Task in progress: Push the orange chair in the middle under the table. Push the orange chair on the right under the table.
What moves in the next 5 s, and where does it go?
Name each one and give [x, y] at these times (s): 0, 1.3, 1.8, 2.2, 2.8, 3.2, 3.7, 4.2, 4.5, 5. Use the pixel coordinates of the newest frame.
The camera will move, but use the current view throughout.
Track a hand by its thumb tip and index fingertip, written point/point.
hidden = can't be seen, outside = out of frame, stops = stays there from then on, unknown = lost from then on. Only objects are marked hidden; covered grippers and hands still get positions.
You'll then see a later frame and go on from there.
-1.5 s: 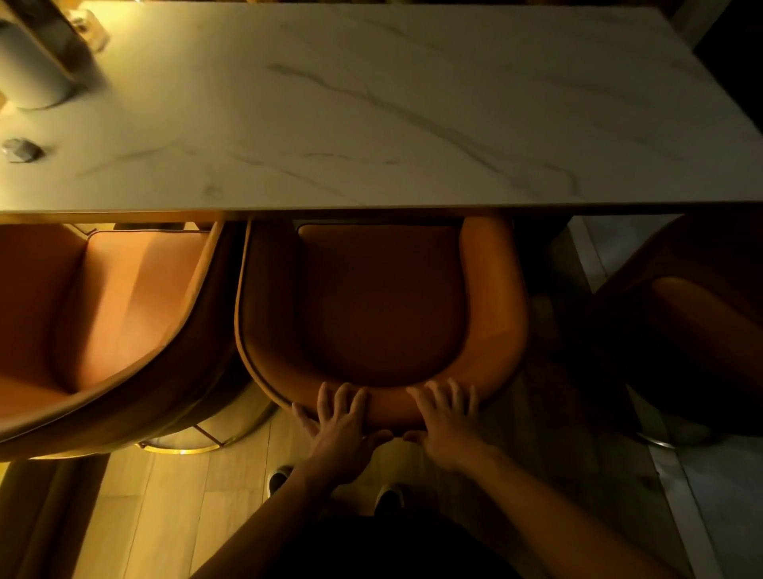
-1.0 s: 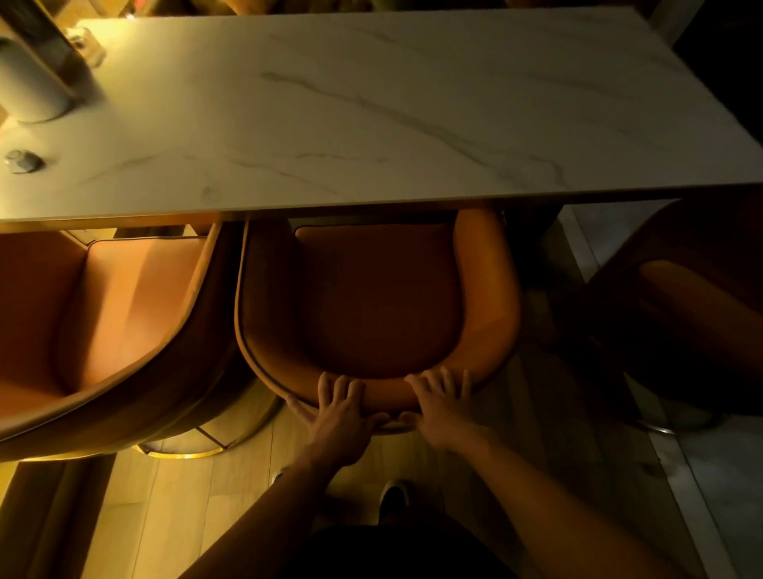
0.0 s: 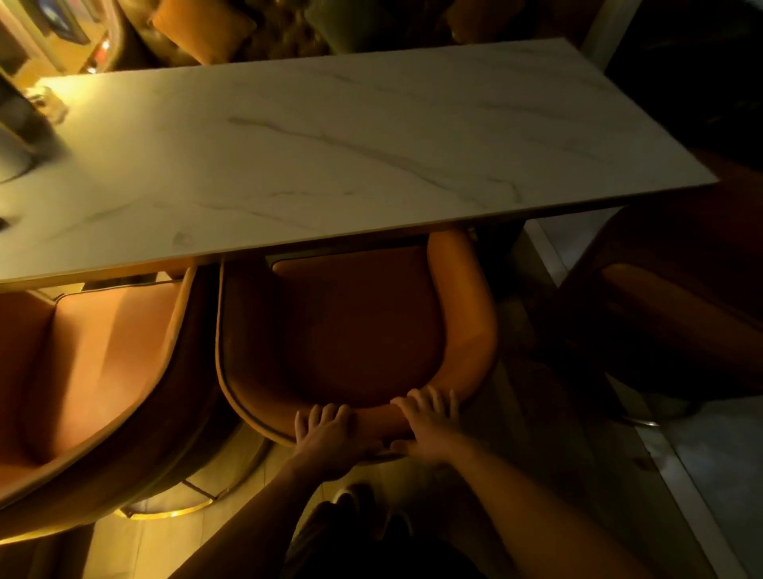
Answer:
orange leather tub chair: [358, 334] [514, 310] stops
orange leather tub chair: [668, 293] [668, 293] [668, 293] [668, 293] [668, 293] outside outside outside [759, 270] outside
left hand: [382, 438]/[352, 407] [475, 383]/[471, 387] [758, 393]/[750, 354] outside outside outside outside outside outside outside/[762, 336]
right hand: [390, 439]/[392, 397] [505, 406]/[507, 408] [761, 429]/outside outside outside outside outside outside outside outside

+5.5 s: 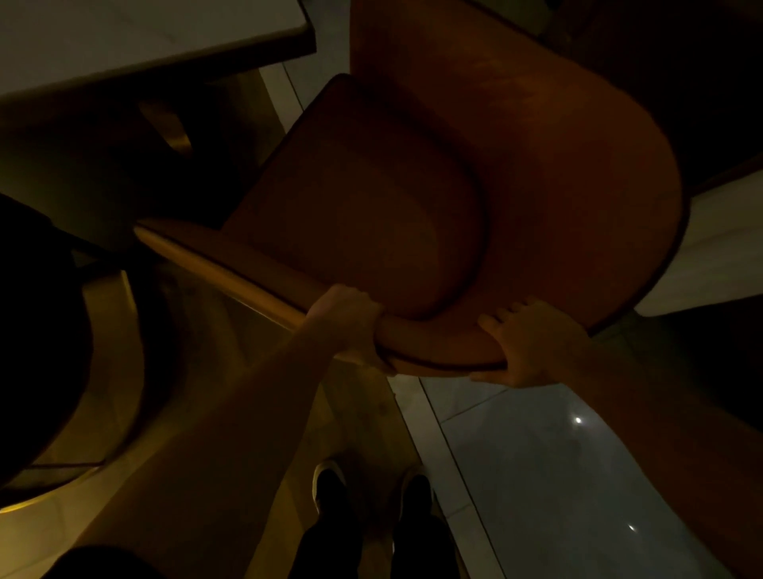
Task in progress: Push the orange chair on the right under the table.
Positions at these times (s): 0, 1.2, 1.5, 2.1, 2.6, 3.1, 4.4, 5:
orange leather tub chair: [411, 197] [390, 260] [389, 270] [375, 279] [375, 285] [372, 295] [361, 350] [358, 353]
left hand: [397, 374]/[376, 324] [348, 495]/[331, 428] [338, 511]/[324, 432] [302, 527]/[304, 448] [339, 533]/[332, 435] [532, 542]/[469, 454] outside/[443, 567] outside/[456, 560]
right hand: [470, 376]/[475, 316] [423, 515]/[442, 424] [415, 538]/[437, 434] [376, 551]/[410, 465] [379, 561]/[392, 472] [582, 500]/[538, 428] outside/[513, 529] outside/[519, 511]

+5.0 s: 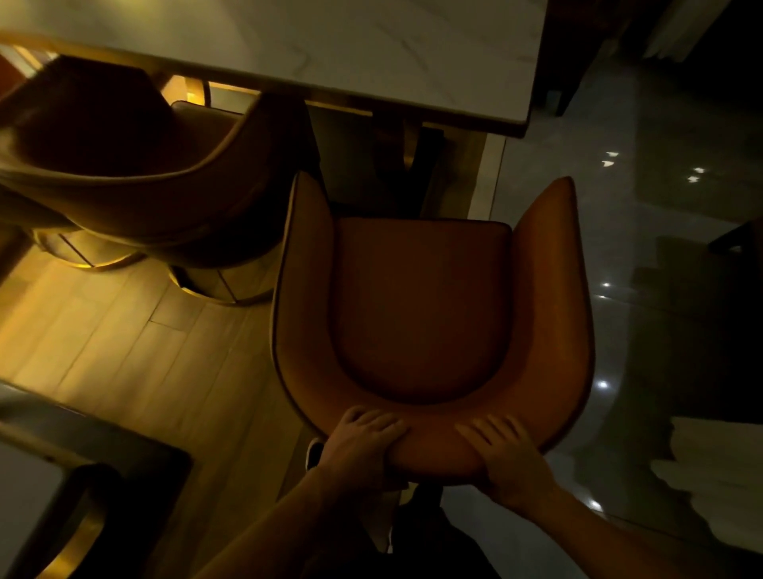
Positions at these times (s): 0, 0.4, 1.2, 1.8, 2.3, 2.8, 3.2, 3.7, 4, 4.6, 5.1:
orange leather tub chair: [427, 320] [415, 301] [386, 270] [350, 290] [351, 280] [342, 243] [337, 215] [327, 225] [335, 219] [347, 197] [352, 187]
left hand: [406, 485]/[409, 421] [366, 447]/[379, 419] [331, 380]/[336, 349] [317, 437]/[310, 385] [290, 414]/[296, 382] [259, 342]/[272, 317] [274, 303]/[288, 266] [292, 312]/[302, 288] [313, 300]/[312, 289] [318, 257]/[312, 265] [324, 244]/[318, 251]
right hand: [472, 510]/[463, 441] [455, 492]/[437, 422] [381, 394]/[375, 349] [357, 447]/[377, 392] [357, 416]/[385, 381] [316, 372]/[347, 342] [314, 317]/[347, 294] [312, 326]/[333, 288] [359, 334]/[377, 297] [365, 307]/[380, 274] [367, 289]/[382, 260]

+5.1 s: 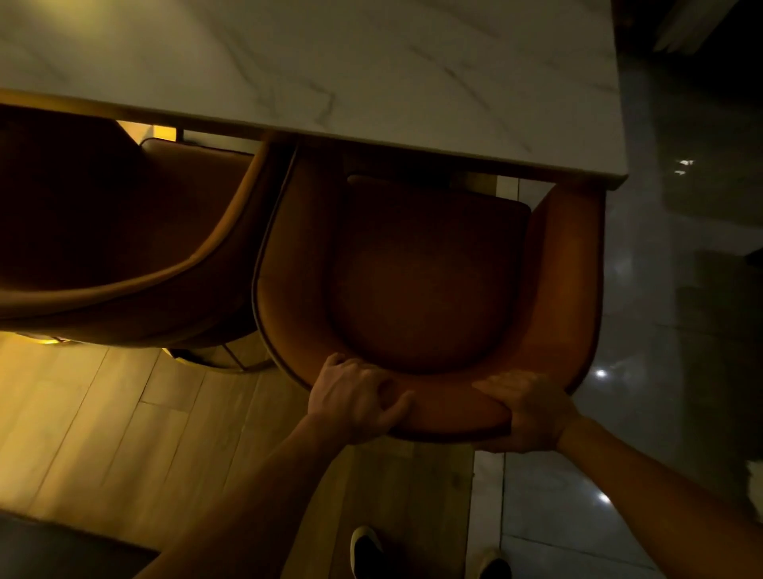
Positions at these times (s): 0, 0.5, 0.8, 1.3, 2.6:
orange leather tub chair: [429, 290] [431, 290] [437, 289] [458, 303] [478, 294]
left hand: [413, 390]/[393, 383] [414, 388]/[392, 379] [411, 385]/[390, 379] [422, 394]/[406, 407] [420, 383]/[409, 377]
right hand: [475, 442]/[476, 381] [474, 441]/[477, 384] [475, 444]/[470, 382] [501, 469]/[489, 406] [499, 444]/[479, 374]

